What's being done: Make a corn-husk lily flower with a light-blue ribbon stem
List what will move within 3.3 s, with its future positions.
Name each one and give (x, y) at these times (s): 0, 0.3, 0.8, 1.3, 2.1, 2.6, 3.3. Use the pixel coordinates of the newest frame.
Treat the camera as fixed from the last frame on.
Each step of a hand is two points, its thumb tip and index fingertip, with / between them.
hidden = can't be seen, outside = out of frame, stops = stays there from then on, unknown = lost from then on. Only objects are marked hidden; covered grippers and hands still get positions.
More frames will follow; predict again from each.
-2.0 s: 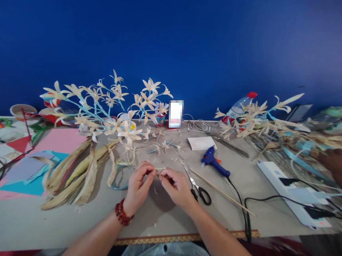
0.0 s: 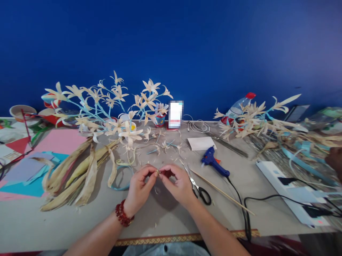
thin corn-husk strip: (159, 171) (159, 171) (158, 171) (158, 172) (164, 185) (168, 200) (173, 205)
left hand: (156, 173)/(159, 176) (157, 172)/(159, 175) (157, 172)/(158, 175) (157, 172)/(157, 173) (166, 185)/(164, 190) (173, 203)/(170, 206) (169, 209)/(175, 208)
right hand: (161, 175)/(159, 174) (159, 175)/(161, 176) (159, 175)/(161, 180) (159, 176)/(161, 181) (168, 187)/(164, 184) (177, 203)/(173, 205) (180, 207)/(176, 208)

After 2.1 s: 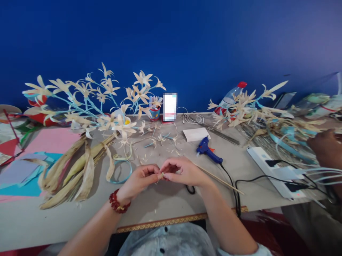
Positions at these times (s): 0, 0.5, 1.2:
thin corn-husk strip: (161, 175) (165, 187) (170, 191)
left hand: (163, 175)/(161, 179) (170, 190)/(167, 193) (166, 195)/(172, 194)
right hand: (165, 176)/(161, 174) (174, 190)/(170, 191) (176, 193)/(173, 194)

